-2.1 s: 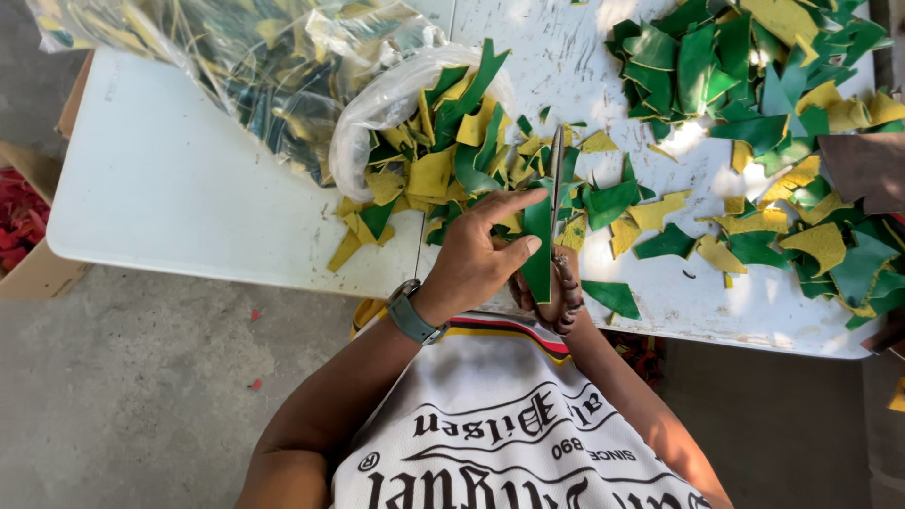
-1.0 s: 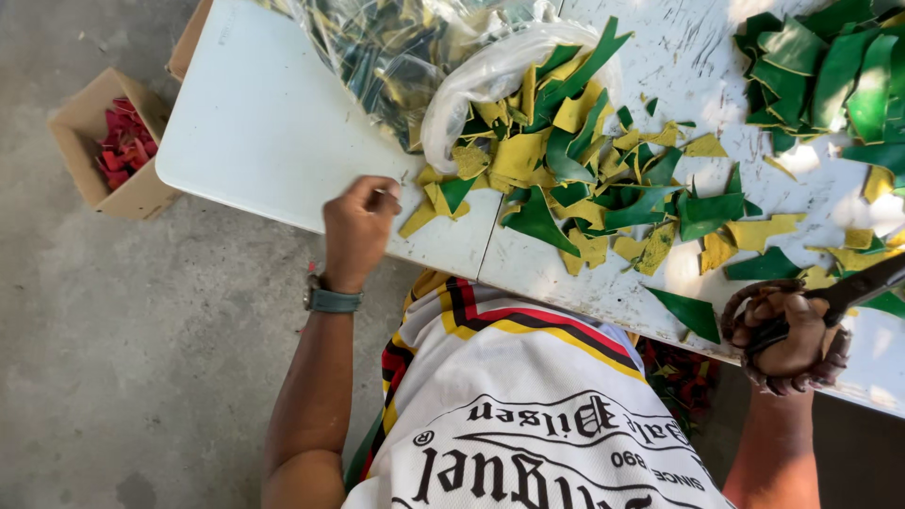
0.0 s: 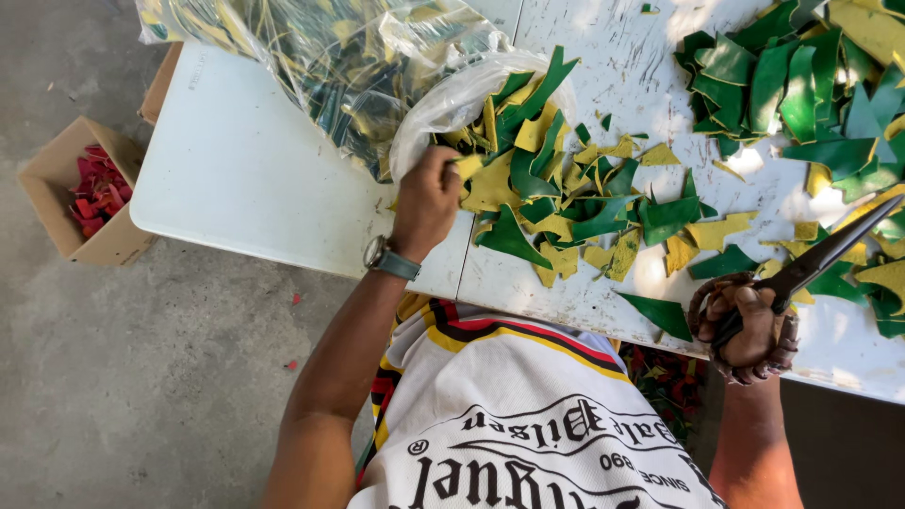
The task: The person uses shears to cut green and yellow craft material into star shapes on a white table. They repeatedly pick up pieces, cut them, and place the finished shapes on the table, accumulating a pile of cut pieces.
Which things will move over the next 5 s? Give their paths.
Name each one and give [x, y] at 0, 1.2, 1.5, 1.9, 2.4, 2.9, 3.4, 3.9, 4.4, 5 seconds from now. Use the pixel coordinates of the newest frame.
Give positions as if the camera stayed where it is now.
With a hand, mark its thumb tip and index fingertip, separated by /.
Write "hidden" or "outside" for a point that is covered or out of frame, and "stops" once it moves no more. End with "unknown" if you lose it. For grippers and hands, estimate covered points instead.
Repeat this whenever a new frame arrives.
large black shears with wrapped handles: [779, 287] [652, 191] [620, 224] [573, 225] [576, 234] [573, 236] [570, 236] [585, 236] [597, 235] [610, 232]
broad green scrap with yellow backing: [464, 167] [568, 152] [539, 111] [543, 93] [566, 94] [566, 107] [562, 135] [575, 173] [585, 199] [591, 220]
left hand: [459, 166]/[460, 157] [559, 183]/[564, 135] [535, 151]/[540, 108] [546, 127]/[546, 80] [566, 135]/[573, 78] [571, 149]/[578, 95] [567, 173]/[579, 125] [576, 204]/[588, 155] [585, 228]/[600, 174] [594, 253]/[609, 195]
right hand: [747, 294]/[728, 306] [586, 221]/[581, 240] [583, 242]/[580, 267] [554, 254]/[549, 252] [556, 253]/[551, 241] [556, 256]/[548, 256] [549, 254]/[545, 266] [554, 250]/[551, 269] [560, 253]/[555, 264] [573, 249]/[569, 248]

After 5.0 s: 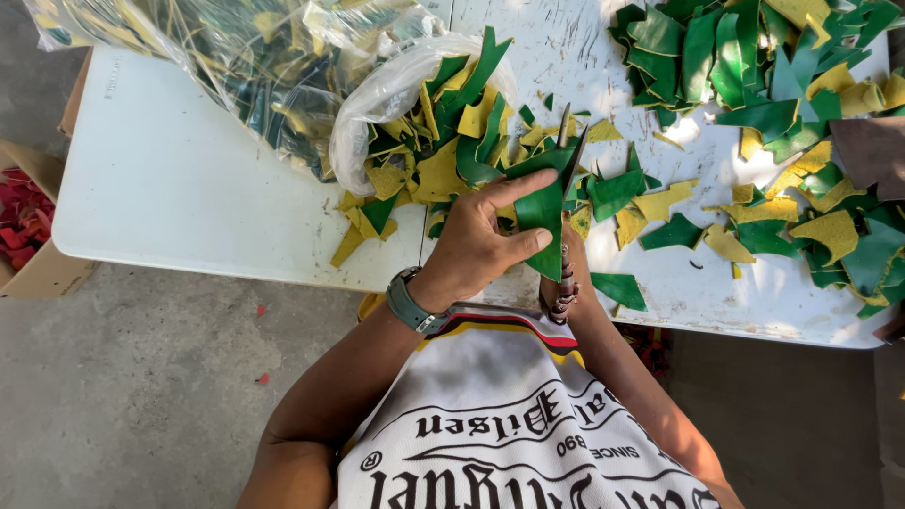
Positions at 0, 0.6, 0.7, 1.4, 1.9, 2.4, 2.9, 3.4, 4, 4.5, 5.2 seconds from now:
large black shears with wrapped handles: [563, 212] [561, 221] [559, 220] [573, 226] [707, 250] [732, 251] [737, 234] [731, 235] [716, 220] [579, 176] [550, 214]
broad green scrap with yellow backing: [539, 202] [538, 200] [532, 195] [526, 146] outside [693, 16] stops
triangular green leather scrap: [468, 231] [468, 231] [468, 231] [468, 231] [468, 231] [468, 231] [468, 231] [475, 224] [470, 171] [524, 182] [496, 109]
left hand: [545, 235]/[554, 176] [541, 227]/[553, 171] [539, 215]/[547, 159] [536, 172]/[539, 109] [730, 13]/outside [478, 100]/[483, 64] [428, 249]/[424, 230] [467, 240]/[443, 219] [445, 156]/[437, 128] [499, 156]/[506, 150] [503, 141]/[502, 82]
right hand: [529, 233]/[525, 232] [526, 234]/[522, 252] [526, 236]/[526, 255] [557, 239]/[548, 261] [678, 263]/[662, 274] [699, 262]/[682, 274] [707, 243]/[692, 265] [695, 248]/[684, 255] [669, 231]/[657, 251] [534, 208]/[527, 219] [531, 246]/[517, 241]

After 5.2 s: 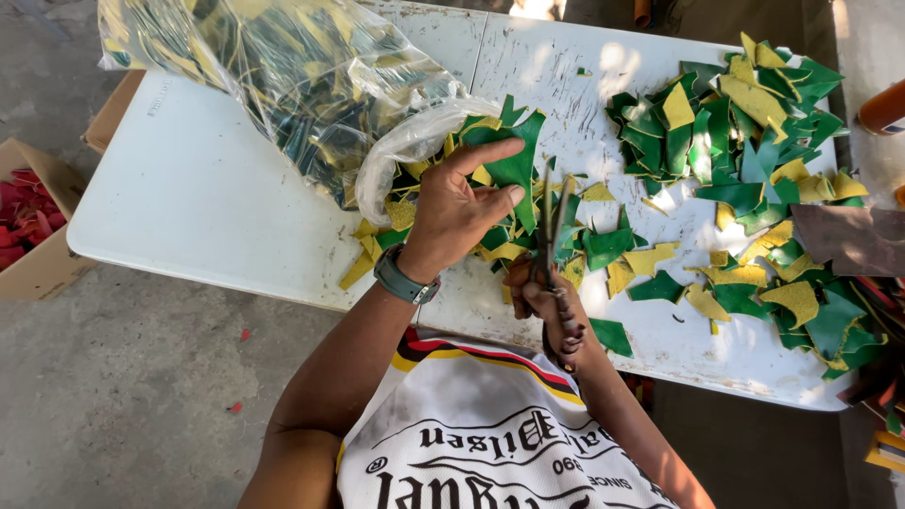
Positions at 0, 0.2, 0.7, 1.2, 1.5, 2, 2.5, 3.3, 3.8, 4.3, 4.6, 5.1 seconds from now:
large black shears with wrapped handles: [549, 259] [535, 260] [534, 270] [534, 265] [542, 258] [556, 264] [556, 264] [548, 281] [544, 292] [542, 309] [535, 313] [632, 306]
triangular green leather scrap: [513, 160] [515, 155] [523, 162] [526, 176] [530, 200] [538, 221] [537, 245] [494, 226] [509, 248] [538, 283] [539, 286] [736, 115]
left hand: [514, 188]/[518, 140] [517, 185]/[518, 134] [524, 185]/[530, 135] [526, 203]/[532, 155] [530, 220]/[536, 173] [541, 246]/[550, 202] [537, 268]/[547, 227] [473, 236]/[499, 227] [486, 263]/[511, 260] [501, 298]/[520, 300] [500, 300]/[517, 302] [679, 171]/[700, 129]
right hand: [530, 286]/[516, 281] [520, 289]/[512, 278] [517, 291]/[512, 297] [517, 288]/[510, 296] [522, 284]/[515, 290] [528, 280]/[519, 286] [521, 286]/[514, 291] [539, 308]/[550, 304] [539, 321]/[539, 317] [535, 343]/[529, 336] [521, 343]/[521, 355] [609, 311]/[605, 338]

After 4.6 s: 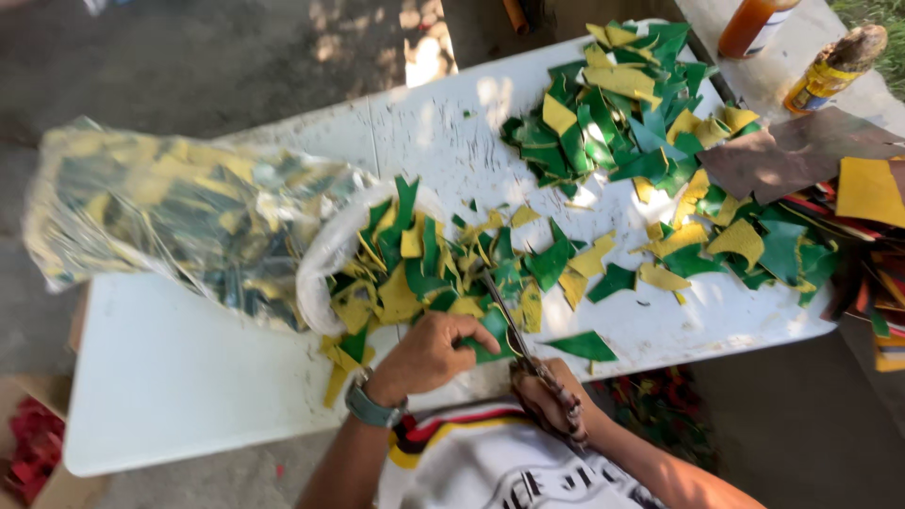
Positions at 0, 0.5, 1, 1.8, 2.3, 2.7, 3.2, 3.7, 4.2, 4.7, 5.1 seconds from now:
large black shears with wrapped handles: [520, 346] [603, 304] [620, 282] [590, 299] [591, 298] [562, 302] [532, 288] [542, 278] [530, 274] [531, 279] [535, 270]
triangular green leather scrap: [489, 336] [575, 131] [581, 141] stops
forked green leather scrap: hidden hidden hidden hidden [390, 296] [432, 298] [484, 324] [485, 317] [469, 297] [466, 303] [458, 332]
left hand: [471, 357]/[489, 351] [571, 179]/[573, 134] [358, 342]/[356, 328] [398, 306]/[397, 301] [375, 321]/[369, 287] [422, 325]/[404, 313] [464, 319]/[440, 290] [457, 317]/[442, 289] [422, 288]/[429, 252] [432, 298]/[456, 283] [438, 277]/[474, 303]
right hand: [519, 382]/[525, 393] [585, 317]/[593, 345] [596, 302]/[603, 318] [577, 320]/[582, 342] [578, 318]/[583, 338] [545, 325]/[542, 333] [502, 332]/[509, 330] [519, 316]/[526, 316] [500, 310]/[505, 310] [511, 301]/[514, 310] [509, 306]/[515, 313]

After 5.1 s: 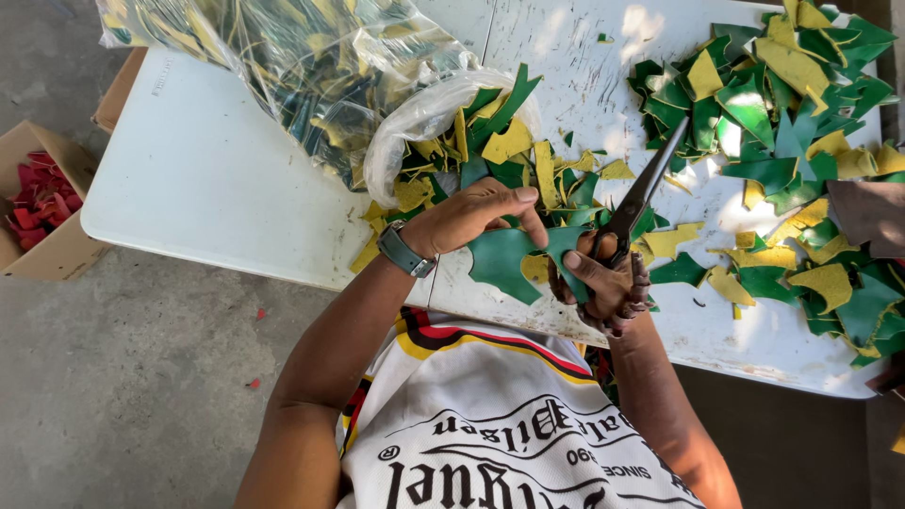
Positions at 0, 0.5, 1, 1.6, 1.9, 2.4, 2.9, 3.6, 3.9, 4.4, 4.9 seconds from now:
large black shears with wrapped handles: [621, 226] [635, 217] [579, 302] [573, 301] [557, 300] [571, 286] [583, 276] [553, 255] [556, 249] [555, 249] [563, 255]
forked green leather scrap: [516, 254] [533, 229] [524, 200] [554, 265] [544, 278] [545, 224] [527, 172] [548, 155] [550, 165] [554, 186] [558, 206]
left hand: [526, 192]/[543, 234] [510, 219]/[518, 184] [504, 183]/[500, 165] [556, 247]/[542, 227] [540, 269]/[522, 254] [531, 240]/[513, 222] [522, 202]/[511, 154] [546, 186]/[554, 136] [551, 198]/[561, 151] [549, 204]/[564, 154] [553, 225]/[570, 172]
right hand: [576, 250]/[578, 260] [581, 236]/[580, 251] [573, 329]/[563, 334] [550, 316]/[542, 328] [540, 328]/[536, 331] [555, 316]/[553, 332] [556, 292]/[553, 309] [533, 275]/[527, 280] [535, 266]/[530, 272] [535, 270]/[529, 273] [534, 263]/[529, 279]

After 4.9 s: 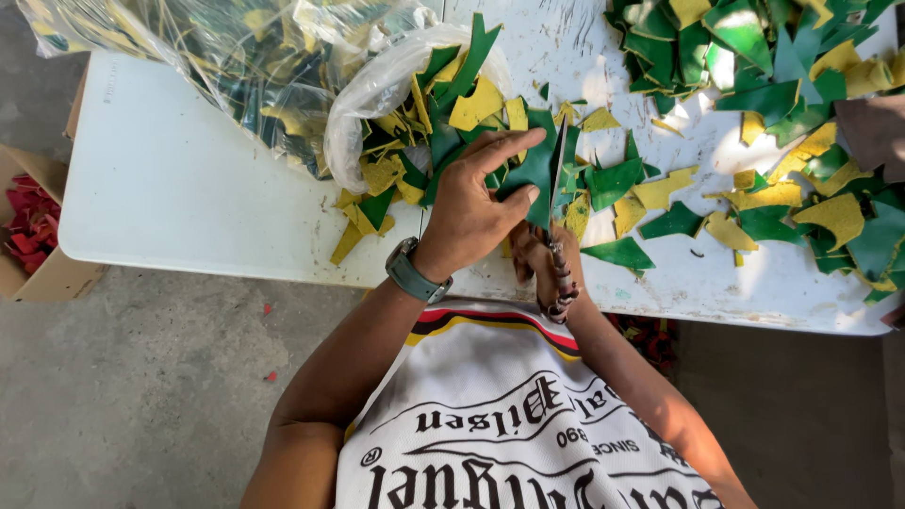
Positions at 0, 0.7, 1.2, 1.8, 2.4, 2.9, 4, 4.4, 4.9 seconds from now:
large black shears with wrapped handles: [550, 219] [551, 220] [617, 215] [714, 235] [728, 225] [713, 230] [714, 228] [706, 230] [568, 231]
forked green leather scrap: [532, 170] [531, 196] [559, 189] hidden hidden hidden hidden hidden hidden
pointed green leather scrap: hidden hidden hidden hidden hidden hidden [441, 115] [435, 127] [472, 115]
left hand: [529, 192]/[540, 131] [531, 216]/[545, 158] [561, 179]/[573, 151] [445, 81]/[470, 69] [403, 217]/[397, 204] [462, 169]/[452, 136] [447, 157]/[438, 146] [439, 155]/[436, 148] [478, 157]/[479, 121]
right hand: [521, 231]/[517, 248] [520, 237]/[521, 255] [590, 233]/[581, 253] [683, 246]/[663, 254] [700, 233]/[677, 251] [686, 240]/[668, 252] [684, 240]/[667, 248] [674, 242]/[658, 251] [549, 256]/[542, 265]

